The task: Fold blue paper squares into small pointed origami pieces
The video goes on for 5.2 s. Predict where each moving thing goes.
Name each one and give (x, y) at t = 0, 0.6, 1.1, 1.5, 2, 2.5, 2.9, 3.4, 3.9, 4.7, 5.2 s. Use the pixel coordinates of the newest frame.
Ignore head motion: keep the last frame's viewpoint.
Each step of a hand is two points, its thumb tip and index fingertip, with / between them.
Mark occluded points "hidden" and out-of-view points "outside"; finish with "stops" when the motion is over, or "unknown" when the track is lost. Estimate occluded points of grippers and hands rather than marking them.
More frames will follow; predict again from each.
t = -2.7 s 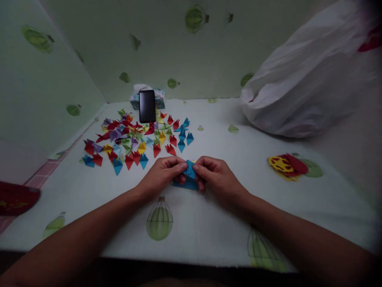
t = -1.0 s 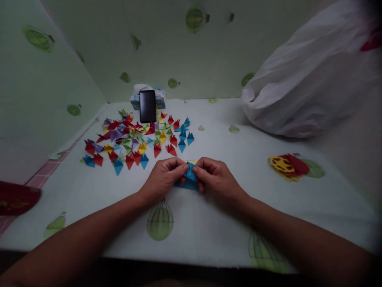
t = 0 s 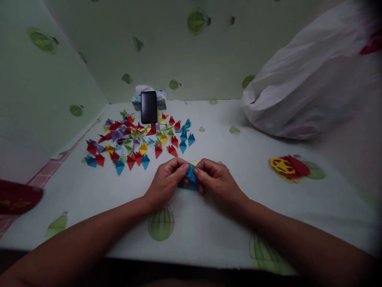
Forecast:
left hand: (192, 164)/(190, 171) (189, 165)/(184, 173) (190, 165)/(186, 173) (188, 164)/(185, 172) (193, 165)/(189, 173) (194, 169)/(190, 174) (197, 174)/(192, 178) (194, 167)/(189, 171) (195, 169)/(189, 174) (189, 162)/(187, 173) (191, 167)/(184, 164)
right hand: (192, 169)/(199, 179) (190, 173)/(198, 182) (187, 177)/(190, 185) (188, 175)/(192, 186) (192, 169)/(197, 179) (191, 169)/(197, 178) (195, 166)/(197, 175) (196, 163)/(199, 172) (192, 169)/(198, 177) (191, 169)/(200, 177) (193, 166)/(199, 175)

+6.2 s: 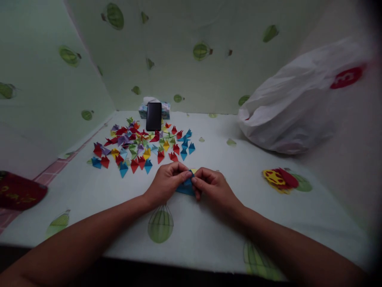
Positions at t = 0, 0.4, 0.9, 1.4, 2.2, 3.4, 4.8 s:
left hand: (194, 173)/(189, 177) (192, 170)/(189, 174) (190, 170)/(189, 167) (192, 172)/(192, 175) (194, 173)/(194, 176) (187, 172)/(190, 173) (192, 173)/(191, 174)
right hand: (190, 178)/(196, 186) (193, 175)/(198, 181) (194, 174)/(202, 180) (199, 166)/(199, 173) (199, 176)/(195, 177) (206, 166)/(203, 172) (195, 174)/(198, 181)

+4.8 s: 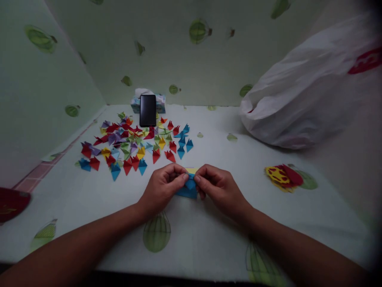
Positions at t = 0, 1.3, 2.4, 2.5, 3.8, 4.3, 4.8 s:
left hand: (189, 177)/(188, 177) (190, 177)/(191, 178) (188, 177)/(184, 177) (186, 176)/(183, 177) (190, 173)/(186, 178) (190, 172)/(187, 171) (190, 174)/(183, 167)
right hand: (193, 178)/(196, 185) (195, 173)/(199, 179) (190, 179)/(196, 188) (188, 181)/(195, 189) (190, 176)/(196, 183) (192, 175)/(199, 182) (194, 171)/(201, 178)

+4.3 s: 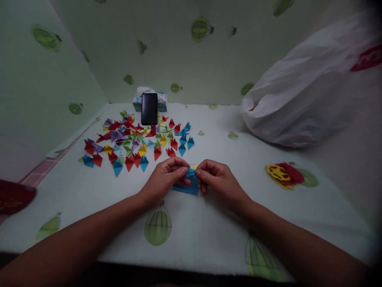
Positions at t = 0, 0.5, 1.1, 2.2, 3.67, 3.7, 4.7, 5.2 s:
folded blue origami paper: (190, 174) (191, 170) (190, 168) (191, 174) (192, 181) (192, 181) (192, 182) (189, 177)
left hand: (191, 168)/(188, 167) (191, 169)/(184, 163) (193, 169)/(185, 170) (192, 173)/(185, 166) (194, 180)/(188, 168) (194, 180)/(188, 168) (197, 180)/(190, 166) (192, 174)/(185, 162)
right hand: (193, 171)/(200, 178) (195, 167)/(201, 174) (192, 172)/(201, 178) (193, 170)/(196, 178) (193, 176)/(195, 178) (193, 176)/(195, 178) (195, 177)/(195, 181) (190, 172)/(195, 187)

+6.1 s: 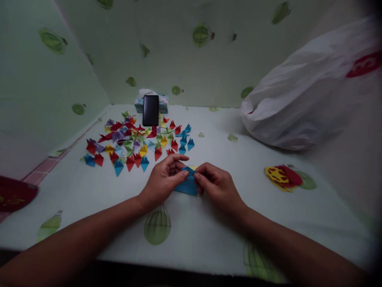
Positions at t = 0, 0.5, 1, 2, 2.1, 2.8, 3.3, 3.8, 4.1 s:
left hand: (191, 173)/(188, 161) (191, 175)/(189, 175) (189, 177)/(191, 177) (190, 172)/(183, 173) (191, 172)/(183, 173) (192, 173)/(188, 173) (187, 176)/(188, 178) (192, 175)/(191, 176) (191, 174)/(191, 174)
right hand: (193, 174)/(196, 182) (195, 175)/(197, 180) (200, 178)/(199, 185) (200, 165)/(198, 174) (195, 168)/(197, 174) (193, 172)/(199, 178) (191, 173)/(196, 178) (192, 173)/(195, 176) (193, 172)/(192, 175)

